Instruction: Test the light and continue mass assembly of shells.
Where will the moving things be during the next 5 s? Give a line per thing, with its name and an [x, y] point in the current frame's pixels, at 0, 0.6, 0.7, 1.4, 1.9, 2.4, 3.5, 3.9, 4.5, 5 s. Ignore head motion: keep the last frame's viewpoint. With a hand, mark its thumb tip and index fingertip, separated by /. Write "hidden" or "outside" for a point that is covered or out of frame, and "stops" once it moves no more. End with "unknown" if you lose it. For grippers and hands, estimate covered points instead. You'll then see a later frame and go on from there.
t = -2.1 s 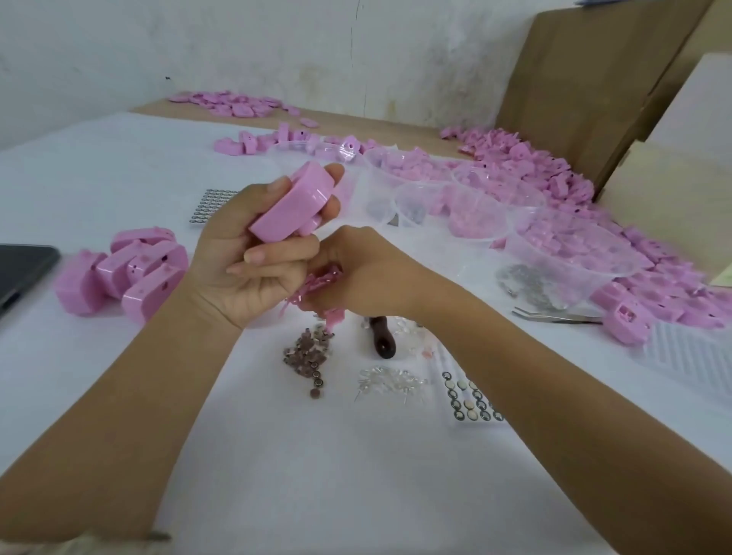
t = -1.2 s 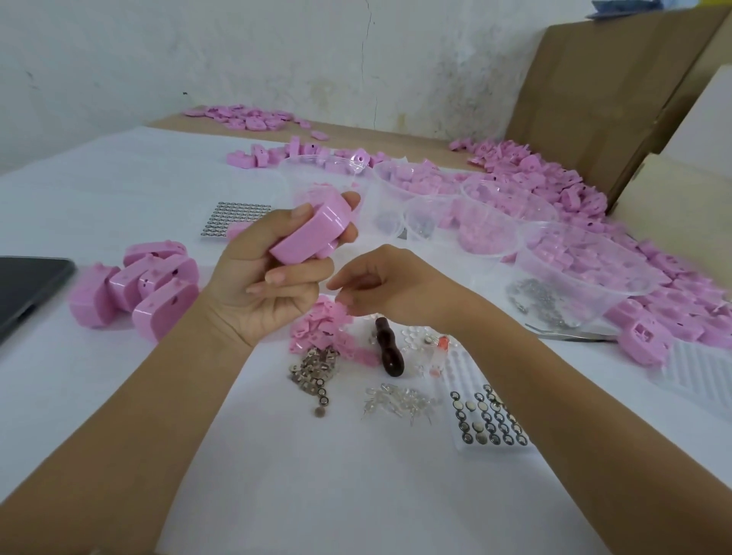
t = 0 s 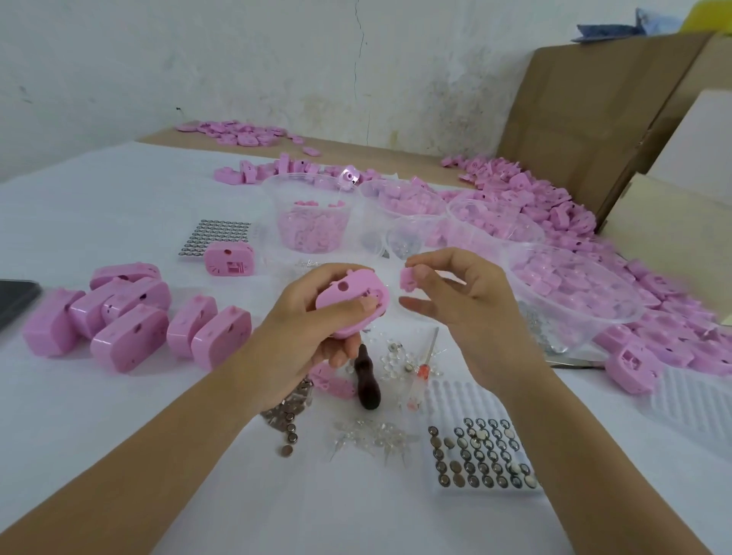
pink toy projector shell: [352, 300] [360, 294] [360, 295] [354, 305] [304, 264] [316, 273] [331, 287] [338, 292] [339, 297] [331, 290]
small pink battery cover: [408, 278] [386, 293] [377, 299] [375, 310] hidden hidden hidden hidden hidden hidden
left hand: [385, 315]/[383, 282] [369, 325]/[383, 274] [372, 327]/[385, 277] [381, 309]/[378, 277] [332, 265]/[319, 237] [345, 275]/[333, 243] [352, 293]/[343, 257] [369, 297]/[354, 261] [369, 304]/[359, 270] [353, 289]/[344, 272]
right hand: [413, 268]/[405, 270] [385, 287]/[389, 279] [377, 292]/[380, 282] [376, 312]/[381, 266] [397, 313]/[388, 317] [371, 324]/[365, 330] [385, 299]/[384, 297] [371, 297]/[373, 292] [364, 298]/[370, 295] [406, 353]/[378, 328]

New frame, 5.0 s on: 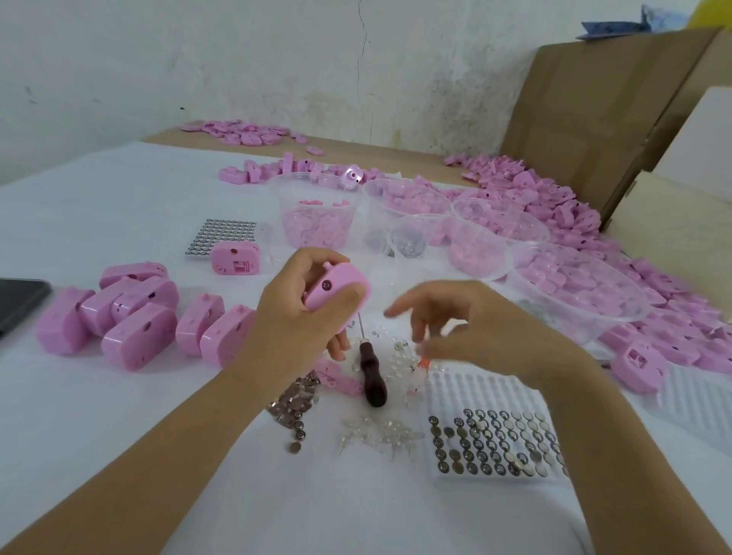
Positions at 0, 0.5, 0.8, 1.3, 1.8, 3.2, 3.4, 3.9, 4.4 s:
pink toy projector shell: [337, 288] [328, 284] [320, 282] [317, 283] stops
screwdriver with clear and orange handle: [424, 362] [436, 291] [477, 243] [452, 257] [449, 258] [441, 262] [436, 267] [431, 282] [432, 282]
left hand: [359, 287]/[350, 270] [350, 283]/[340, 268] [348, 281]/[335, 260] [346, 281]/[329, 255] [345, 281]/[332, 260] [345, 285]/[335, 266] [337, 283]/[325, 263] stops
right hand: [412, 351]/[384, 326] [433, 293]/[450, 281] [491, 242]/[493, 227] [467, 250]/[463, 242] [461, 251]/[458, 243] [453, 256]/[450, 249] [437, 252]/[447, 265] [435, 255]/[445, 289] [437, 259]/[437, 299]

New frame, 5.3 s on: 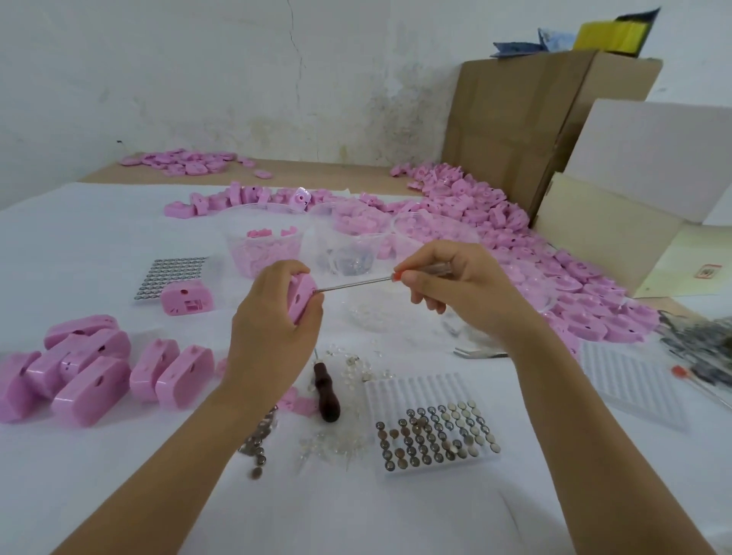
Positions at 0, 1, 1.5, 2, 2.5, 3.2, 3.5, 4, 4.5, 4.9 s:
pink toy projector shell: [301, 296] [268, 285] [234, 279] [235, 281] [250, 285] [259, 285] [268, 288] [279, 294] [279, 288] [274, 282]
screwdriver with clear and orange handle: [396, 276] [358, 270] [327, 286] [325, 301] [332, 305] [335, 311] [339, 319] [337, 310] stops
left hand: [317, 291]/[309, 271] [277, 282]/[267, 263] [242, 276]/[233, 257] [249, 279]/[242, 259] [261, 282]/[254, 263] [268, 281]/[263, 262] [275, 278]/[270, 262] [284, 283]/[282, 268] [291, 283]/[283, 258] [286, 276]/[274, 253]
right hand: [400, 274]/[397, 275] [364, 265]/[363, 275] [322, 293]/[322, 298] [315, 308]/[319, 320] [334, 295]/[323, 322] [333, 304]/[328, 332] [333, 311]/[351, 336] [333, 303]/[364, 340] [330, 302]/[350, 348] [328, 311]/[354, 338]

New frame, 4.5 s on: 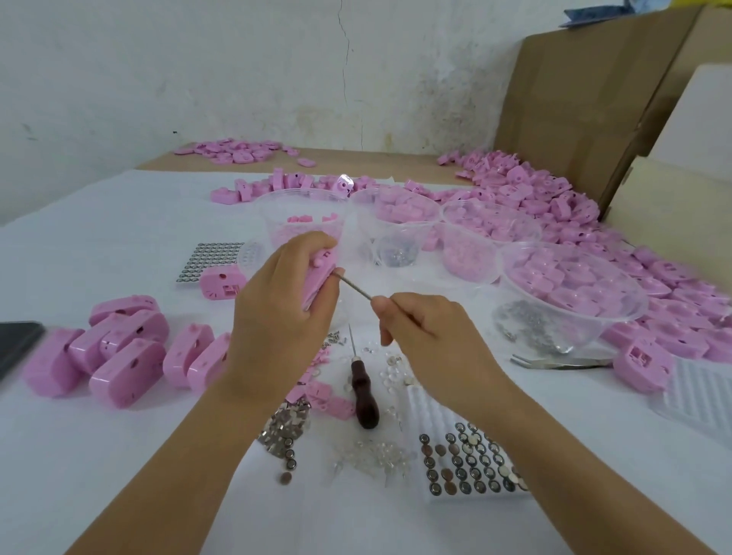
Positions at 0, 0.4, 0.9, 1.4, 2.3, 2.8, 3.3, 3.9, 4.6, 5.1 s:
pink toy projector shell: [318, 276] [313, 269] [316, 273] [318, 278] [321, 283] [333, 279] [369, 307] [334, 349] [346, 309] [334, 340]
screwdriver with clear and orange handle: [374, 301] [374, 302] [365, 305] [369, 312] [372, 311] [415, 349] [432, 378] stops
left hand: [331, 271]/[323, 243] [326, 263]/[314, 237] [334, 264]/[319, 242] [341, 269]/[329, 248] [347, 274]/[335, 251] [327, 238]/[350, 245] [321, 250]/[404, 260] [327, 227]/[342, 328] [291, 221]/[351, 275] [311, 231]/[329, 310]
right hand: [373, 293]/[393, 346] [370, 304]/[399, 336] [363, 301]/[388, 357] [362, 306]/[415, 356] [366, 303]/[411, 355] [401, 336]/[440, 361] [362, 316]/[413, 330] [322, 354]/[379, 377] [371, 304]/[403, 343] [328, 354]/[377, 363]

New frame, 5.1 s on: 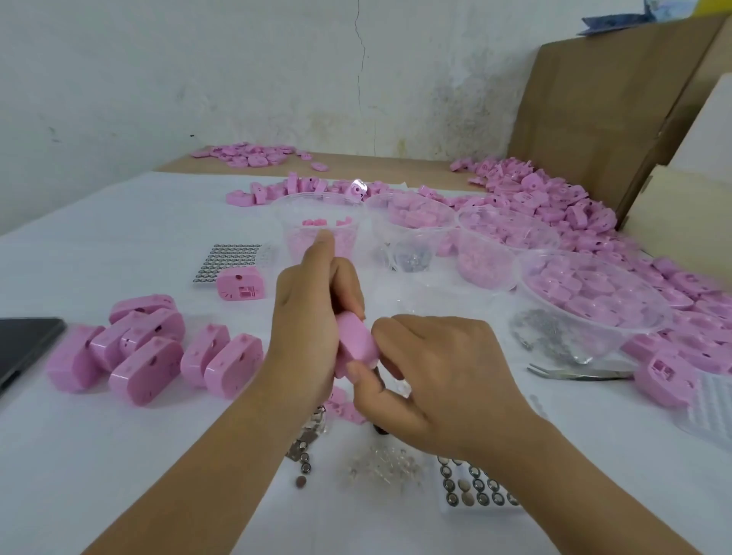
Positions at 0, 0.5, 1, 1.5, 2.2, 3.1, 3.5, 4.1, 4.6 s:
pink toy projector shell: [353, 343] [369, 332] [406, 279] [379, 303] [381, 318] [390, 223] [381, 224] [395, 192] [413, 156]
left hand: [332, 234]/[349, 314] [338, 229]/[376, 298] [382, 258]/[393, 247] [385, 270]/[384, 284] [387, 278]/[385, 288] [405, 200]/[402, 200] [405, 191]/[443, 221] unknown
right hand: [348, 358]/[396, 368] [374, 340]/[419, 356] [418, 283]/[402, 300] [403, 300]/[396, 272] [391, 319]/[398, 314] [400, 266]/[360, 219] [377, 264]/[351, 219] [376, 224]/[355, 182] [398, 175]/[371, 148]

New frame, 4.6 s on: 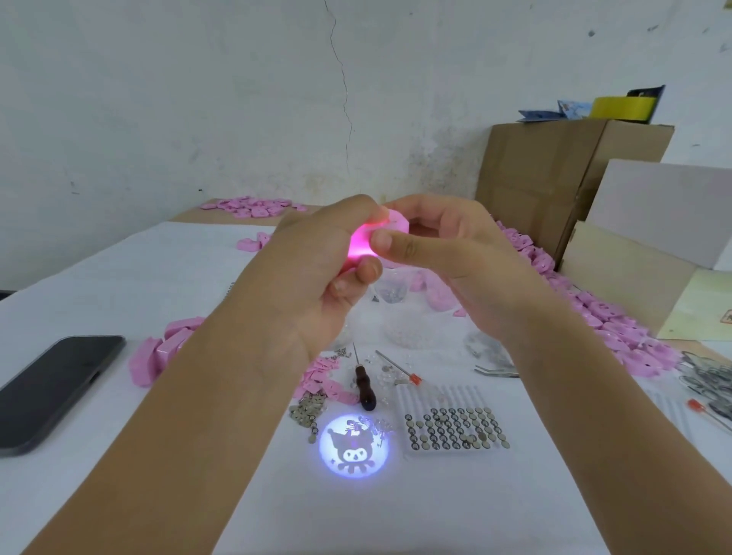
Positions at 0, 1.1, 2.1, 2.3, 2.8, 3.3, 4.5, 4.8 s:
pink toy projector shell: [376, 238] [368, 279] [261, 297] [227, 310] hidden hidden [253, 327] [253, 327]
pink toy projector shell: [261, 310] [261, 310] [261, 310] [261, 310] [261, 310] [265, 306] [384, 316] [375, 316]
left hand: [388, 220]/[383, 226] [357, 258]/[362, 263] [239, 272]/[242, 280] [234, 304]/[220, 314] [239, 313]/[229, 300] [252, 304]/[252, 298] [379, 311]/[382, 292] [369, 314]/[370, 307]
right hand: [370, 245]/[360, 231] [357, 288]/[374, 271] [375, 335]/[375, 315] [370, 339]/[369, 320] [362, 334]/[362, 332] [376, 330]/[374, 337] [398, 374]/[401, 379] [386, 361]/[387, 364]

